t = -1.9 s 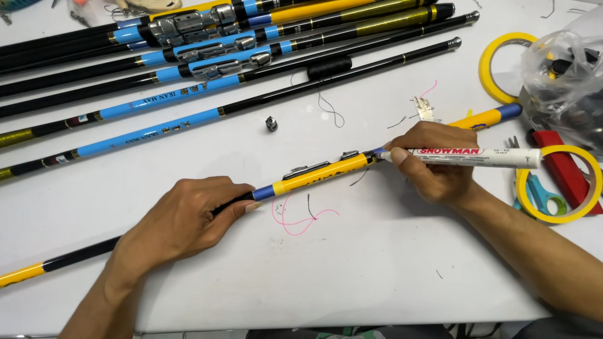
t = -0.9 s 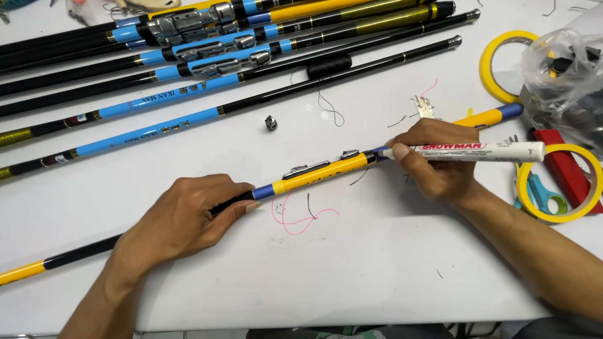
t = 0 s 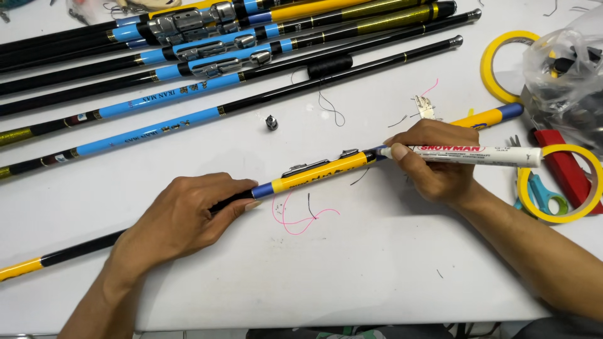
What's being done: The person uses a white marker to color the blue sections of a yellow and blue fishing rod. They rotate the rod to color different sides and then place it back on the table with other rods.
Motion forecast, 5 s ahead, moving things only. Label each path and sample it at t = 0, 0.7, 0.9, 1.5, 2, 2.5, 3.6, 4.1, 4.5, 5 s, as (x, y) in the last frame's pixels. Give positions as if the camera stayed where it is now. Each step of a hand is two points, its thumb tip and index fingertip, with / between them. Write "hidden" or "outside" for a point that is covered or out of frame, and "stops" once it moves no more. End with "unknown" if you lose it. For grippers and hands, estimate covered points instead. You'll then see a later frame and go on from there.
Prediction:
right hand: (397, 144)/(390, 150) (400, 148)/(394, 155) (400, 148)/(394, 153) (399, 152)/(390, 155) (395, 153)/(389, 160) (390, 151)/(384, 156) (394, 153)/(387, 158) (390, 153)/(387, 162) (392, 151)/(388, 160) (394, 150)/(390, 157)

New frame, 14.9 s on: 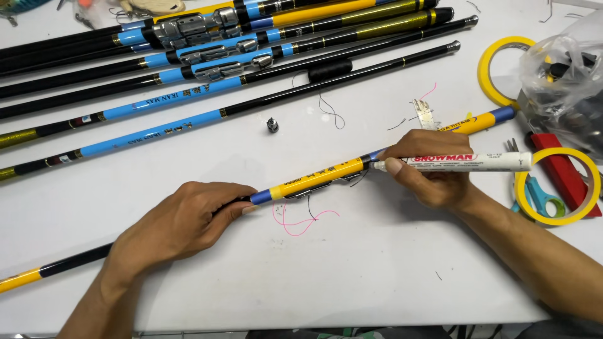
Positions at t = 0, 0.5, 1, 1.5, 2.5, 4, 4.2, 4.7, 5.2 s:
yellow, blue and black fishing rod: (317, 178) (317, 174) (305, 161) (289, 156) outside outside outside (547, 6) (344, 151)
white Snowman marker: (450, 163) (457, 163) (430, 154) (441, 144) (466, 216) (324, 316) (329, 324) outside outside
left hand: (249, 203)/(258, 196) (245, 205)/(252, 187) (226, 185)/(229, 170) (206, 182)/(198, 165) (450, 177)/(442, 150) (502, 159)/(495, 121) (496, 160)/(483, 120) (344, 148)/(344, 121) (237, 175)/(244, 166)
right hand: (388, 157)/(382, 162) (414, 136)/(405, 118) (408, 125)/(396, 117) (403, 142)/(420, 122) (421, 185)/(462, 170) (298, 307)/(295, 303) (328, 318)/(316, 320) outside/(407, 314) outside

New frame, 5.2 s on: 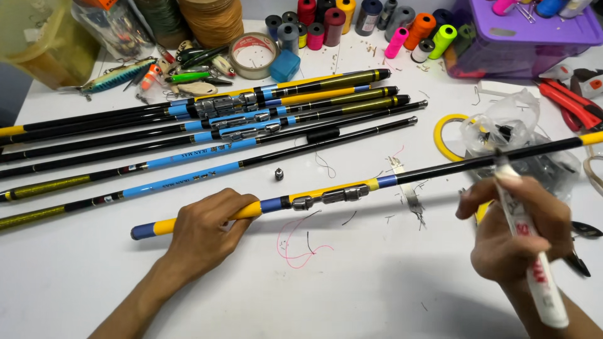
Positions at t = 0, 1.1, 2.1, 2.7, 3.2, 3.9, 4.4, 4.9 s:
yellow, blue and black fishing rod: (333, 193) (323, 211) (317, 202) stops
white Snowman marker: (528, 240) (449, 199) (430, 174) (422, 191) stops
left hand: (248, 212)/(255, 204) (241, 221)/(246, 213) (235, 220)/(238, 211) stops
right hand: (542, 240)/(510, 180) (396, 201)/(389, 198) (385, 176)/(375, 169) (373, 187)/(368, 186) (370, 184)/(368, 190) stops

